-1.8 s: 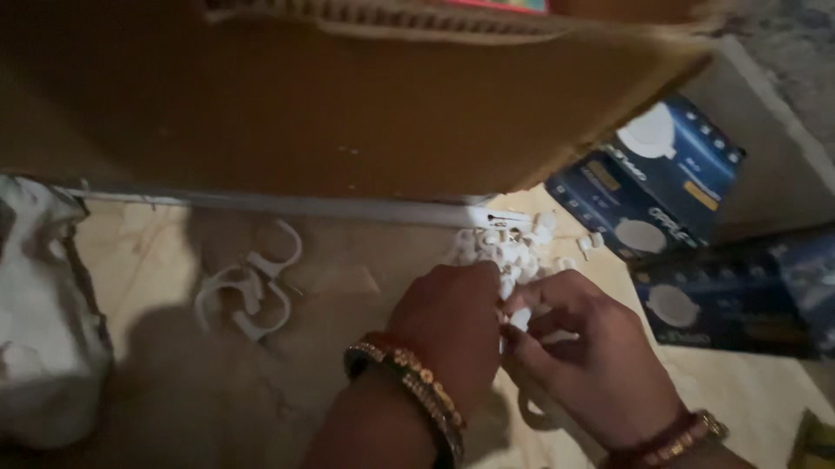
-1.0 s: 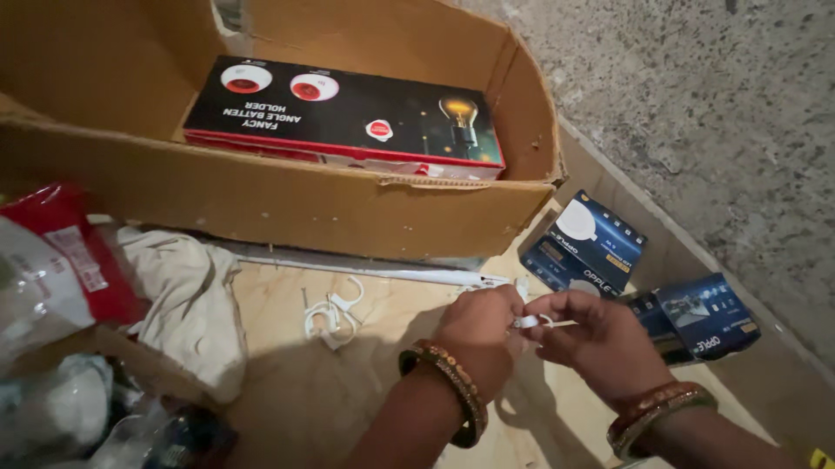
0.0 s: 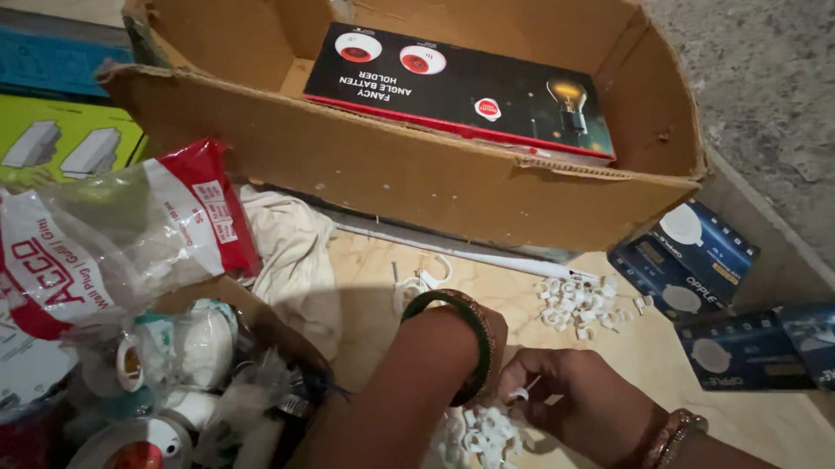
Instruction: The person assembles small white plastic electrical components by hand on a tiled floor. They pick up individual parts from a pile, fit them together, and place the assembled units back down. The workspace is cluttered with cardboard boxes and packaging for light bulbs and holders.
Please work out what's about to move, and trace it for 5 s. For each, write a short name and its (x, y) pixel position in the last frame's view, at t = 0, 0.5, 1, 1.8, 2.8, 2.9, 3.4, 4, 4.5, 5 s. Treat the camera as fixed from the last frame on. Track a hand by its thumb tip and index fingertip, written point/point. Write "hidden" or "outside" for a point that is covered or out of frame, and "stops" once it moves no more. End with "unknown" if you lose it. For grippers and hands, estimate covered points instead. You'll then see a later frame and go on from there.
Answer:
bunch of small white cable clips: (518, 395) (592, 405) outside hidden hidden hidden hidden hidden hidden hidden
bunch of small white cable clips: hidden hidden hidden (593, 300) (585, 301) (589, 301) (618, 298) (624, 299) (633, 297) (581, 324)
left hand: (467, 391)/(465, 370) (587, 396)/(559, 383) (625, 442)/(604, 421) (575, 331)/(561, 270) (584, 321)/(581, 284) (591, 316)/(589, 282) (604, 303)/(605, 280) (607, 313)/(621, 284) (603, 312)/(616, 279) (535, 343)/(549, 342)
right hand: (518, 411)/(507, 399) (586, 421)/(577, 398) outside (623, 349)/(636, 279) (594, 316)/(596, 291) (598, 317)/(599, 293) (617, 313)/(615, 294) (634, 300)/(627, 294) (643, 300)/(644, 293) (595, 333)/(590, 324)

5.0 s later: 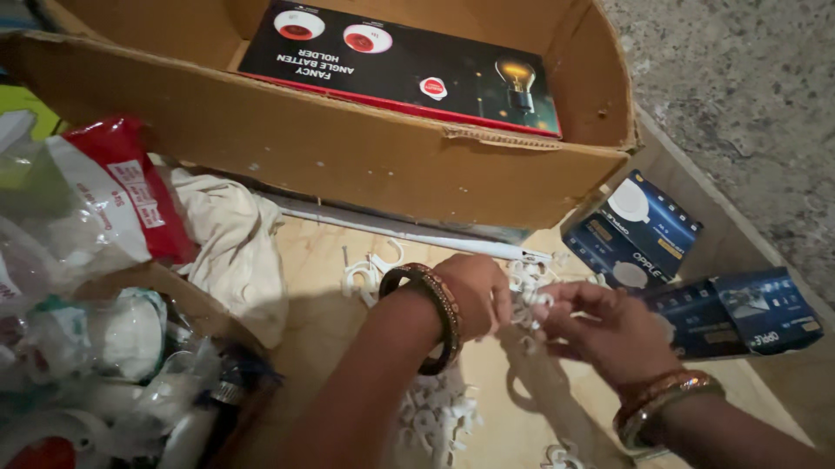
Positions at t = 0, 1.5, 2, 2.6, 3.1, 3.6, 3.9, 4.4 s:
bunch of small white cable clips: (528, 302) (465, 399) (470, 415) (476, 415) (472, 431) (476, 416) (553, 397) outside
left hand: (486, 324)/(500, 322) (447, 382)/(456, 379) (453, 401)/(457, 393) (457, 402)/(461, 391) (456, 395)/(462, 397) (454, 380)/(472, 380) (531, 370)/(550, 364) (588, 464)/outside
right hand: (545, 312)/(542, 303) (478, 400)/(475, 398) (480, 400)/(474, 403) (491, 398)/(484, 401) (478, 404)/(477, 418) (488, 410)/(479, 405) (559, 404)/(548, 404) outside

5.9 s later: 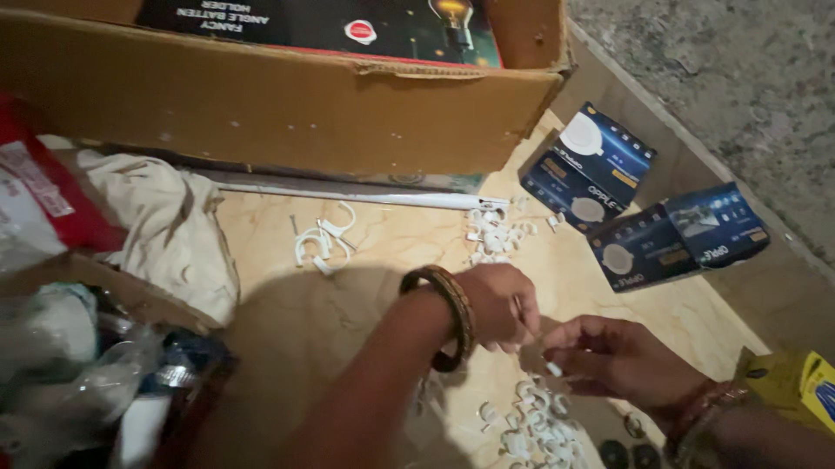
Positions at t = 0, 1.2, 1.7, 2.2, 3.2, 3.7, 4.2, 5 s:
bunch of small white cable clips: hidden (481, 242) (481, 242) (481, 242) (485, 261) (486, 256) (487, 257) (487, 275)
left hand: (523, 342)/(527, 335) (439, 289)/(430, 281) (470, 316)/(434, 214) (483, 308)/(450, 221) (472, 271)/(474, 245) (479, 261)/(476, 242) (486, 265)/(469, 258) (480, 279)/(467, 285)
right hand: (559, 355)/(552, 352) (483, 378)/(475, 374) (495, 312)/(549, 212) (514, 299)/(532, 199) (491, 287)/(494, 260) (501, 272)/(501, 260) (508, 261)/(514, 258) (501, 277)/(502, 275)

